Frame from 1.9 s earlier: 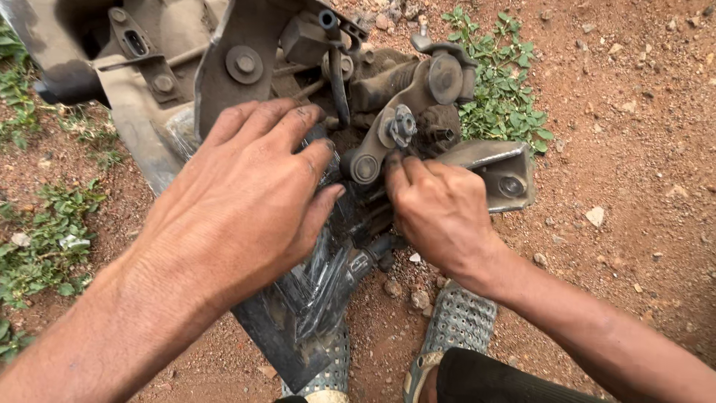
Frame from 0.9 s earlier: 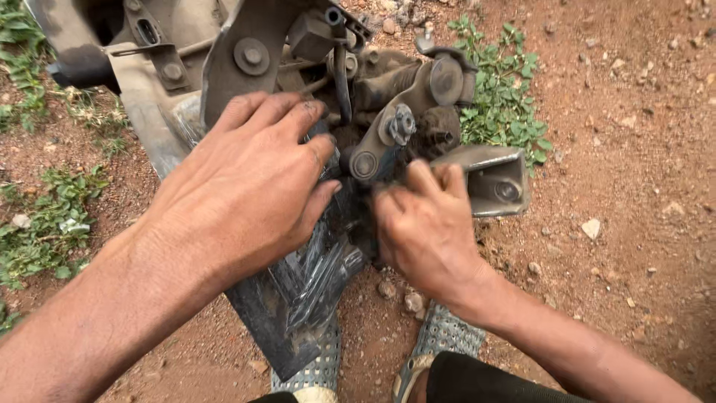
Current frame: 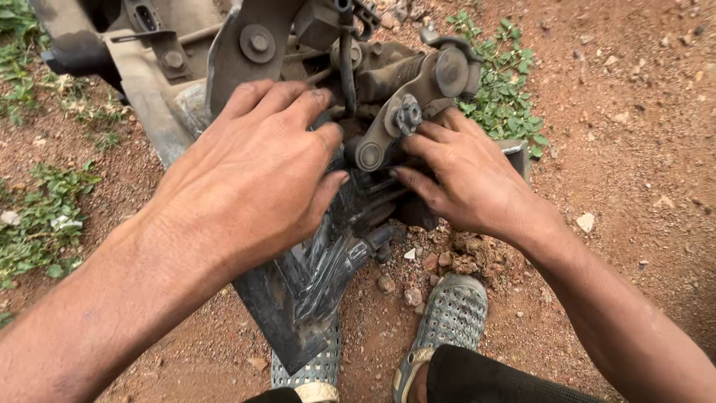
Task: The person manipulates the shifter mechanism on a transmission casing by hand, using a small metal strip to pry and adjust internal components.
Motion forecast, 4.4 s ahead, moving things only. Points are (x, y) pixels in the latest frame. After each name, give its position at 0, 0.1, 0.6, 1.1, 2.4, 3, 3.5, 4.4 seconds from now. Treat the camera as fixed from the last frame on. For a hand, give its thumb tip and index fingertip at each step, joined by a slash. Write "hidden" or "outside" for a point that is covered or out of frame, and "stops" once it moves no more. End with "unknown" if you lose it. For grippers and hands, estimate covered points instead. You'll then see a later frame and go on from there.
metal transmission casing with shifter mechanism: (322, 130) (322, 133) (325, 131) (325, 132) (327, 134) (329, 134) (329, 128) (314, 148)
right hand: (399, 182)/(401, 156) (413, 177)/(413, 154) (405, 162)/(405, 139) (386, 170)/(400, 153) (405, 174)/(401, 156) (384, 174)/(389, 164) (380, 179)/(387, 170) (430, 193)/(430, 161)

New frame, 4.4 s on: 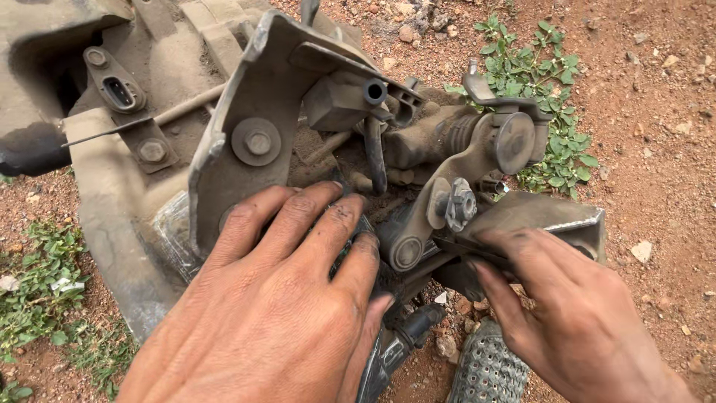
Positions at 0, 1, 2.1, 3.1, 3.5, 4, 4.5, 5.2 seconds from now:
small flat metal strip: (475, 249) (448, 256) (450, 268) (434, 259) (433, 259) (425, 263) (426, 263) (431, 262)
metal transmission casing with shifter mechanism: (330, 207) (348, 197) (335, 230) stops
left hand: (386, 310)/(359, 234) (378, 296)/(347, 250) (470, 309)/(493, 305) (454, 305)/(487, 294) (461, 320)/(496, 313) (447, 324)/(484, 333) (438, 328)/(476, 336) (436, 320)/(470, 336)
right hand: (484, 276)/(484, 239) (476, 278)/(459, 255) (479, 300)/(461, 265) (466, 287)/(446, 263) (474, 277)/(462, 251) (446, 273)/(434, 261) (462, 273)/(451, 256) (454, 277)/(456, 270)

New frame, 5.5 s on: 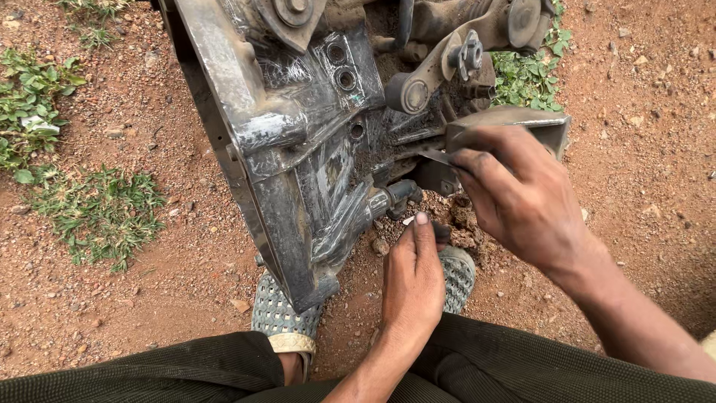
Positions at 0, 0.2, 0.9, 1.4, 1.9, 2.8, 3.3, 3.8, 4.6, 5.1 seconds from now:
small flat metal strip: (436, 157) (418, 155) (436, 159) (413, 157) (416, 153) (429, 149) (437, 147) (414, 158) (422, 143) (413, 144)
left hand: (420, 220)/(447, 245) (421, 220)/(448, 244) (424, 222)/(436, 236) (434, 226)/(442, 246) (432, 226)/(437, 238) (438, 229)/(449, 239) (440, 223)/(447, 235) (440, 211)/(462, 215) (421, 150)/(456, 142) (405, 155)/(442, 144)
right hand: (458, 175)/(460, 157) (451, 170)/(440, 154) (444, 169)/(450, 154) (438, 170)/(433, 151) (432, 170)/(425, 159) (434, 157)/(427, 139) (452, 156)/(461, 142) (435, 183)/(436, 157) (485, 151)/(452, 114) (481, 140)/(450, 111)

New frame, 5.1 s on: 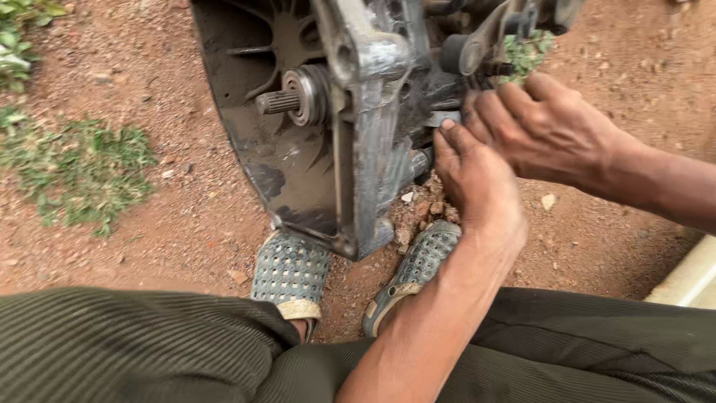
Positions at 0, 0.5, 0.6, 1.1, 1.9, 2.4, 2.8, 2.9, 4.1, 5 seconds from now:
small flat metal strip: (444, 119) (453, 114) (463, 113) hidden hidden hidden hidden hidden (502, 145) (491, 123)
metal transmission casing with shifter mechanism: (392, 67) (398, 66) (401, 67) (401, 70) (404, 66) (408, 74) (408, 67) (404, 73) (421, 57) (421, 57)
left hand: (448, 125)/(479, 119) (461, 118)/(490, 124) (463, 112)/(494, 123) (470, 132)/(503, 120) (452, 125)/(482, 118) (463, 124)/(500, 123) (460, 124)/(493, 129) (463, 122)/(498, 135) (494, 149)/(499, 151) (487, 139)/(495, 147)
right hand: (501, 122)/(479, 91) (497, 141)/(481, 98) (501, 147)/(501, 93) (501, 146)/(490, 121) (478, 141)/(474, 115) (492, 138)/(494, 116) (484, 143)/(494, 123) (486, 131)/(484, 105) (511, 162)/(508, 160) (506, 124)/(501, 142)

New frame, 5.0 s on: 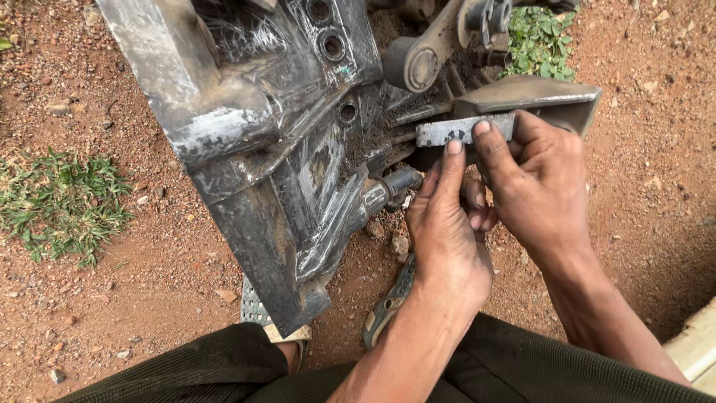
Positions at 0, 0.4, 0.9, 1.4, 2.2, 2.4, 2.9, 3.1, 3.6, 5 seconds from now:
small flat metal strip: (465, 131) (474, 123) (449, 133) (476, 150) (495, 150) (478, 143) (462, 144) (454, 151) (424, 162) (431, 161)
left hand: (459, 155)/(471, 163) (452, 152)/(475, 174) (440, 161)/(469, 190) (462, 158)/(485, 169) (483, 153)/(493, 165) (477, 156)/(490, 157) (467, 158)/(483, 161) (478, 155)/(489, 179) (461, 176)/(483, 189) (457, 208)/(478, 215)
right hand: (486, 129)/(484, 152) (480, 121)/(470, 124) (480, 122)/(464, 153) (480, 144)/(483, 150) (518, 162)/(517, 178) (502, 140)/(507, 165) (491, 156)/(487, 157) (477, 168)/(473, 167) (458, 183)/(456, 150) (458, 175)/(460, 150)

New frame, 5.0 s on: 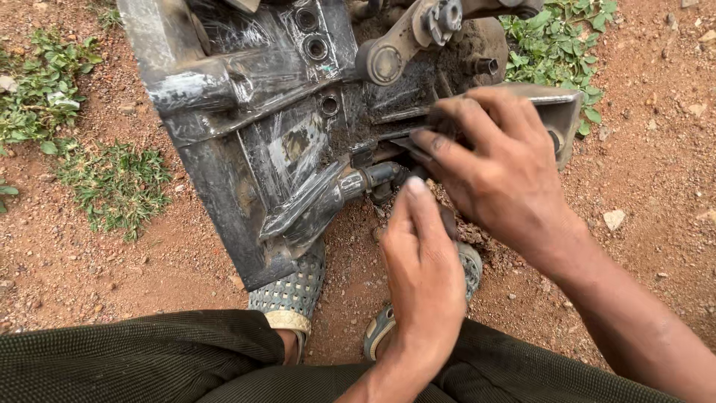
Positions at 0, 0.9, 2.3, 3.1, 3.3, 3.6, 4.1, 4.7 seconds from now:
small flat metal strip: (409, 147) (397, 162) (433, 87) (441, 101) (391, 104) hidden hidden hidden
metal transmission casing with shifter mechanism: (322, 67) (322, 67) (321, 51) (323, 51) (320, 50) (323, 51) (327, 40) (326, 39)
left hand: (426, 187)/(452, 199) (280, 120)/(268, 83) (288, 91)/(284, 15) (283, 86)/(281, 23) (284, 84)/(280, 22) (288, 86)/(285, 29) stops
right hand: (435, 162)/(435, 137) (419, 161)/(398, 134) (435, 99)/(435, 81) (414, 107)/(420, 122) (394, 127)/(394, 130) (384, 116)/(392, 128) (400, 108)/(397, 108) (408, 104)/(413, 99)

